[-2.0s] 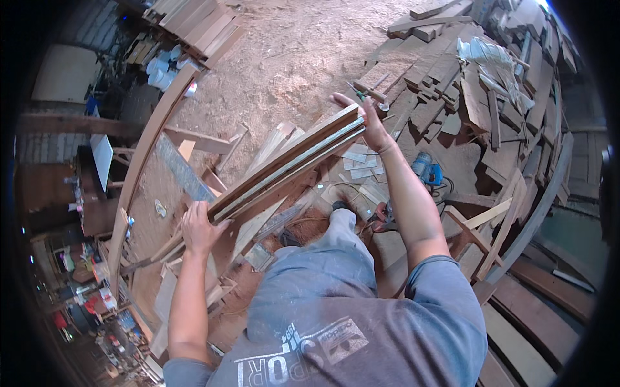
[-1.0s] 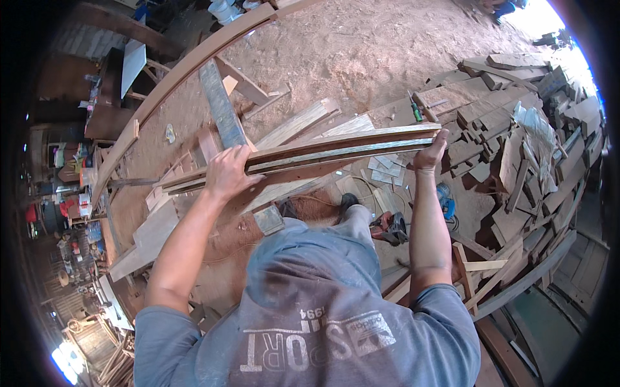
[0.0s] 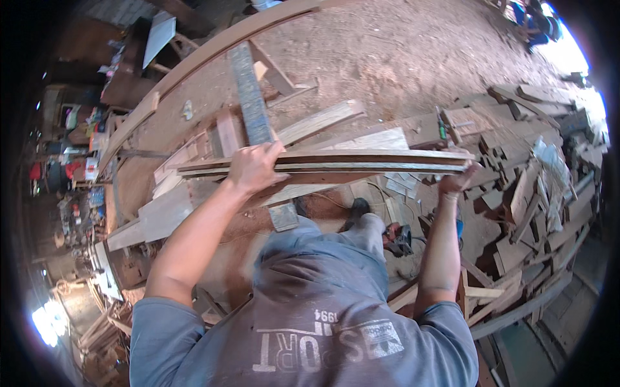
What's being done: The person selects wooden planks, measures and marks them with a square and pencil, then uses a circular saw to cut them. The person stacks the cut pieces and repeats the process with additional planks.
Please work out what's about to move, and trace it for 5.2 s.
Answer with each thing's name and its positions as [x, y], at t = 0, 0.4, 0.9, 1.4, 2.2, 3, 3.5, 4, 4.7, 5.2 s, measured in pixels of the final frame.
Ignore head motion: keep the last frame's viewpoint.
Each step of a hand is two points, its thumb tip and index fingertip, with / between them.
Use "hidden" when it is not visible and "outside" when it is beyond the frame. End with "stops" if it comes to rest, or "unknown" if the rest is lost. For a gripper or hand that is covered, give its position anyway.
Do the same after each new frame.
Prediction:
stack of pale wooden planks: [325, 164] [311, 166] [318, 160] [347, 148] [351, 151] [349, 144] [341, 157] [344, 157] [354, 160] [339, 158]
left hand: [288, 175]/[280, 150] [289, 176]/[283, 150] [290, 172]/[282, 144] [282, 161]/[296, 131] [293, 155]/[307, 136] [296, 157]/[284, 126] [299, 169]/[287, 140] [305, 172]/[314, 154] [304, 170]/[313, 158] [306, 171]/[315, 160]
right hand: [481, 168]/[455, 151] [483, 171]/[456, 153] [476, 163]/[460, 148] [467, 130]/[459, 150] [457, 133]/[454, 151] [485, 144]/[466, 144] [483, 166]/[465, 156] [481, 166]/[462, 155] [468, 169]/[467, 151] [469, 169]/[467, 151]

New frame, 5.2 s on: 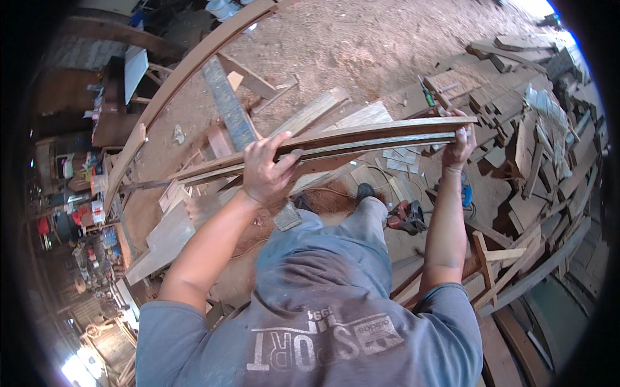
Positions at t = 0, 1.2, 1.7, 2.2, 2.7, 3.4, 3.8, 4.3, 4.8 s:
stack of pale wooden planks: [325, 145] [332, 144] [335, 145] [329, 142] [352, 124] [350, 133] [332, 136] [331, 139] [317, 140]
left hand: [295, 165]/[300, 152] [293, 164]/[299, 150] [295, 162]/[292, 138] [292, 161]/[283, 136] [292, 140]/[295, 114] [295, 137]/[303, 122] [306, 159]/[314, 125] [312, 169]/[319, 145] [315, 168]/[323, 144]
right hand: [461, 127]/[456, 110] [478, 129]/[455, 109] [479, 132]/[454, 107] [476, 128]/[451, 108] [470, 90]/[460, 108] [452, 100]/[451, 112] [454, 100]/[448, 113] [437, 138]/[437, 103] [448, 148]/[435, 112]

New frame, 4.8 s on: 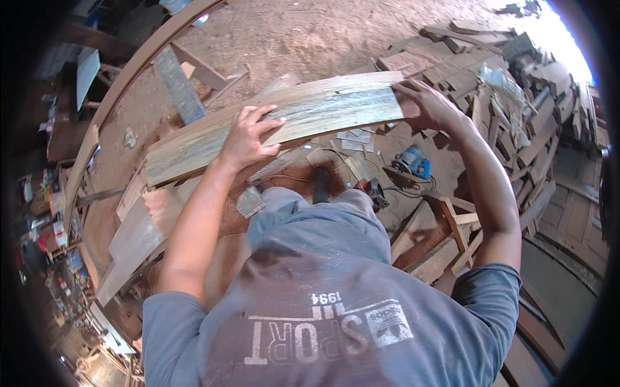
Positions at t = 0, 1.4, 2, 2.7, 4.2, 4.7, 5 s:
stack of pale wooden planks: [276, 118] [272, 121] [259, 126] [255, 128] [303, 112] [316, 104] [326, 101]
left hand: [275, 147]/[282, 121] [250, 154]/[253, 107] [232, 161]/[243, 108] [203, 174]/[214, 122] [284, 146]/[295, 105] [340, 131]/[350, 100] [354, 124]/[363, 98]
right hand: [408, 118]/[393, 84] [410, 118]/[394, 77] [414, 119]/[397, 75] [414, 118]/[396, 73] [410, 118]/[394, 79] [427, 123]/[443, 84] [427, 150]/[438, 137]

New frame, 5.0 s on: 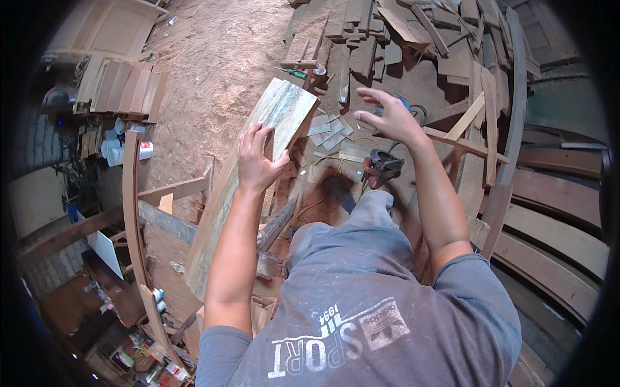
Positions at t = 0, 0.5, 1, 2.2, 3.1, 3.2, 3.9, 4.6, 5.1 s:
stack of pale wooden planks: [242, 164] [258, 157] [251, 167] [258, 163] stops
large braced wooden square: [469, 124] [473, 124] [470, 128] [263, 163] [253, 148] [254, 149] [252, 146] [248, 135] [252, 137]
left hand: [285, 152]/[271, 128] [279, 154]/[268, 132] [283, 156]/[268, 127] [229, 152]/[232, 146] [243, 153]/[232, 148] [243, 154]/[232, 150] [249, 160]/[238, 157] [256, 159]/[253, 152] [251, 158]/[254, 152]
right hand: [356, 114]/[360, 90] [477, 142]/[489, 140] [487, 161]/[502, 161] [318, 174]/[323, 151] [299, 165]/[308, 138] [299, 165]/[308, 137] [284, 179]/[299, 171] [285, 183]/[299, 178] [283, 186]/[293, 182]

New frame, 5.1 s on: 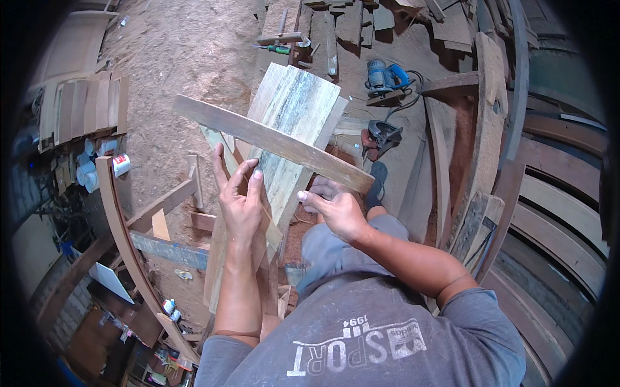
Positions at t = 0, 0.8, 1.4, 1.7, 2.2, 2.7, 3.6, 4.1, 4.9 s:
large braced wooden square: [263, 157] [262, 154] [266, 151] [265, 154] [265, 157] [262, 162] [264, 163] [263, 162] [246, 177]
left hand: [258, 173]/[258, 163] [278, 163]/[255, 155] [277, 165]/[251, 153] [277, 167]/[253, 150] [271, 164]/[254, 151] [252, 195]/[237, 192] [255, 202]/[235, 188] [268, 197]/[228, 169] [240, 200]/[219, 177]
right hand: [301, 196]/[307, 186] [302, 195]/[308, 185] [297, 199]/[305, 186] [299, 192]/[306, 177] [301, 187]/[311, 173] [303, 189]/[312, 176] [303, 190]/[309, 179] [300, 191]/[306, 180] [347, 164]/[352, 167]

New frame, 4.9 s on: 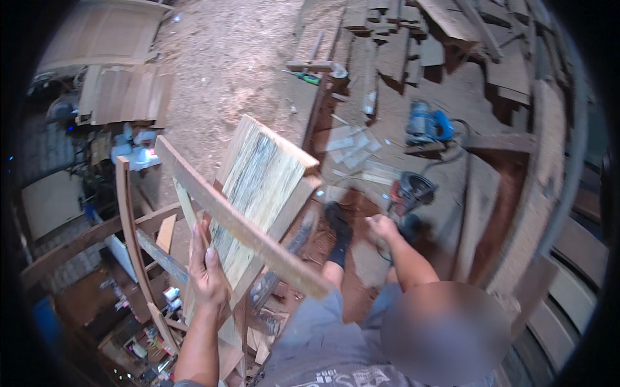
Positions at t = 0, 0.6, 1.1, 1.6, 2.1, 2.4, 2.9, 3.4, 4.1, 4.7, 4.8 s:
large braced wooden square: [225, 227] [213, 236] [241, 204] [241, 201] [246, 197] [245, 196] [237, 193] [236, 191] [231, 186] [227, 183] [227, 183]
red circular saw: [412, 193] [428, 200] [429, 230] [434, 236] [399, 261] [393, 261] [355, 247] [336, 250] [298, 233] [276, 212] [274, 208]
left hand: [212, 250]/[198, 221] [200, 254]/[186, 225] [229, 235]/[212, 208] [235, 228]/[215, 201] [235, 225]/[218, 199] [235, 225]/[220, 200] [234, 221]/[213, 197] stops
right hand: [366, 218]/[373, 220] [406, 201]/[412, 190] [435, 230]/[438, 221] [433, 319]/[452, 280] [390, 334]/[408, 299] [384, 332]/[401, 299] [351, 315]/[364, 286] [326, 307]/[336, 277] [279, 285]/[283, 246] [253, 258]/[259, 222] [251, 252]/[252, 212]

